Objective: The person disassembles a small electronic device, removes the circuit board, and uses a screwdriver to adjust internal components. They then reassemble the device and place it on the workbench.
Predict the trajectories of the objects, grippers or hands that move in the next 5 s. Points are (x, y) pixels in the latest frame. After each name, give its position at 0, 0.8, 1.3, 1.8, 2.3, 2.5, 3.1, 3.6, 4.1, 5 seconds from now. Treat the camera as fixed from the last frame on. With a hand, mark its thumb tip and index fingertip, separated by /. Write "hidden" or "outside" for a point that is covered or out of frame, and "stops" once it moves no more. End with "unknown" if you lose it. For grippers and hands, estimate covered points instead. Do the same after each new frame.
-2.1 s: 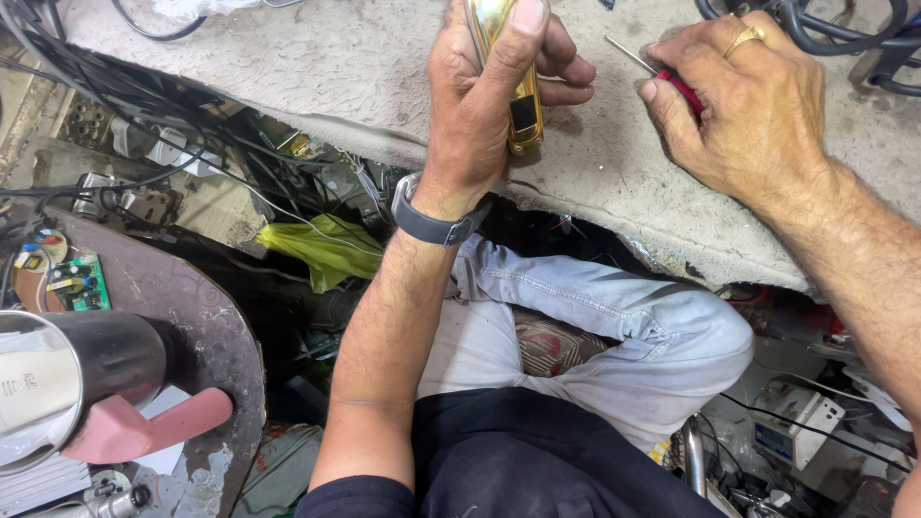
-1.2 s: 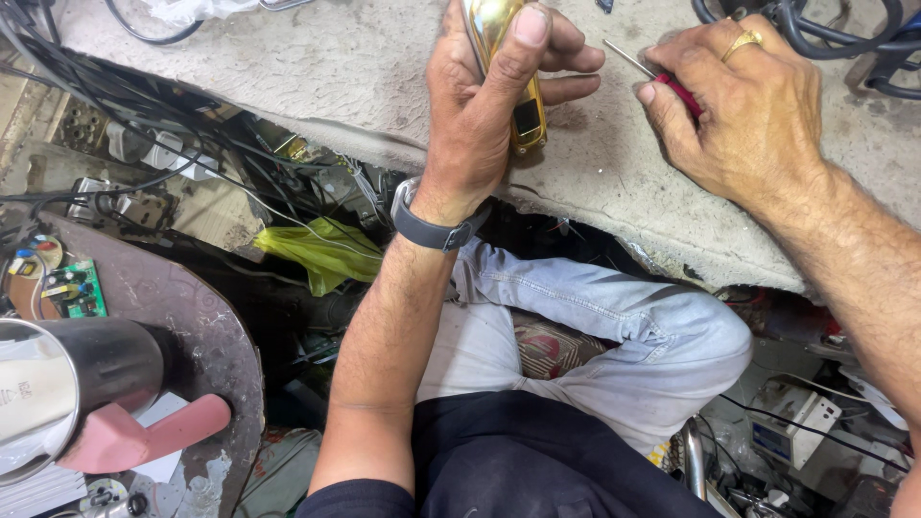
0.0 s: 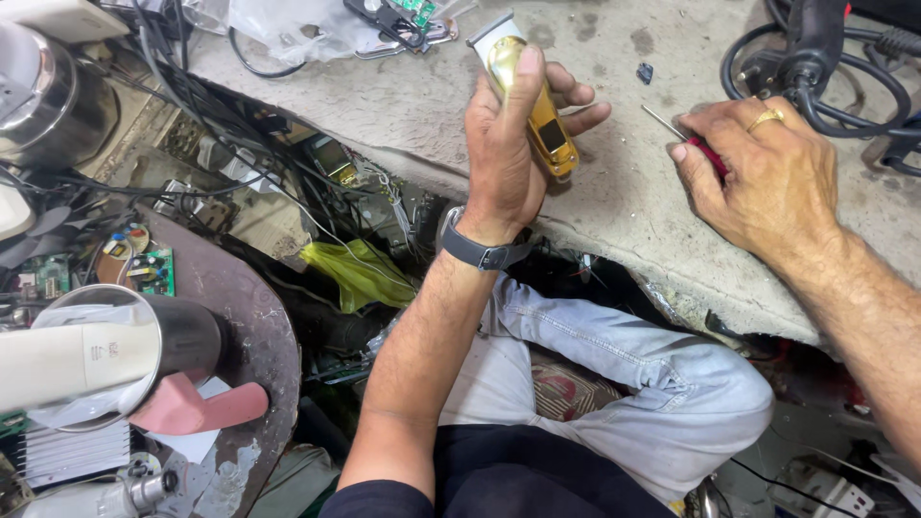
right hand: (674, 149)/(687, 128) (687, 147)/(708, 122) (675, 130)/(692, 107) (670, 127)/(689, 109) (668, 130)/(681, 103) (664, 131)/(678, 105) (664, 133)/(689, 102) stops

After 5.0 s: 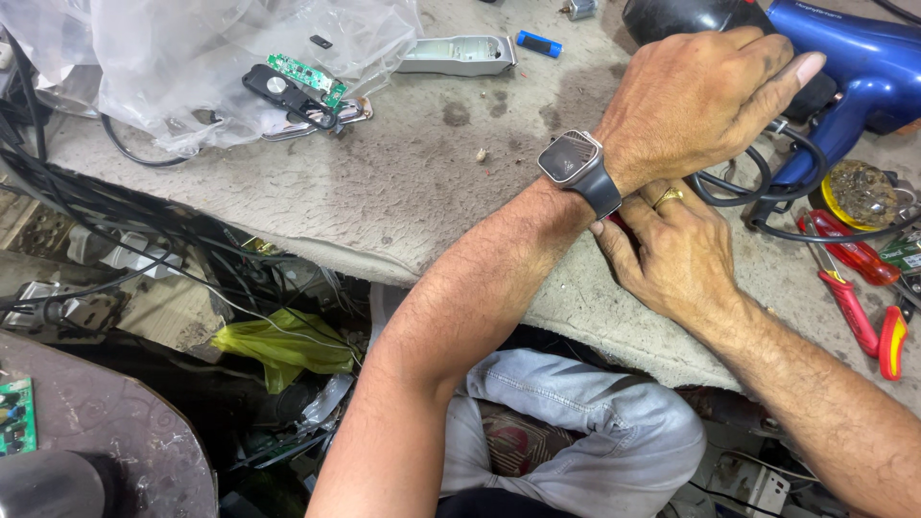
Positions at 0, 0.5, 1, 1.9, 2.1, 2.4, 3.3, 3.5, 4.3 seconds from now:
left hand: (808, 74)/(770, 71) (811, 77)/(769, 77) (813, 85)/(769, 88) outside outside outside outside outside outside

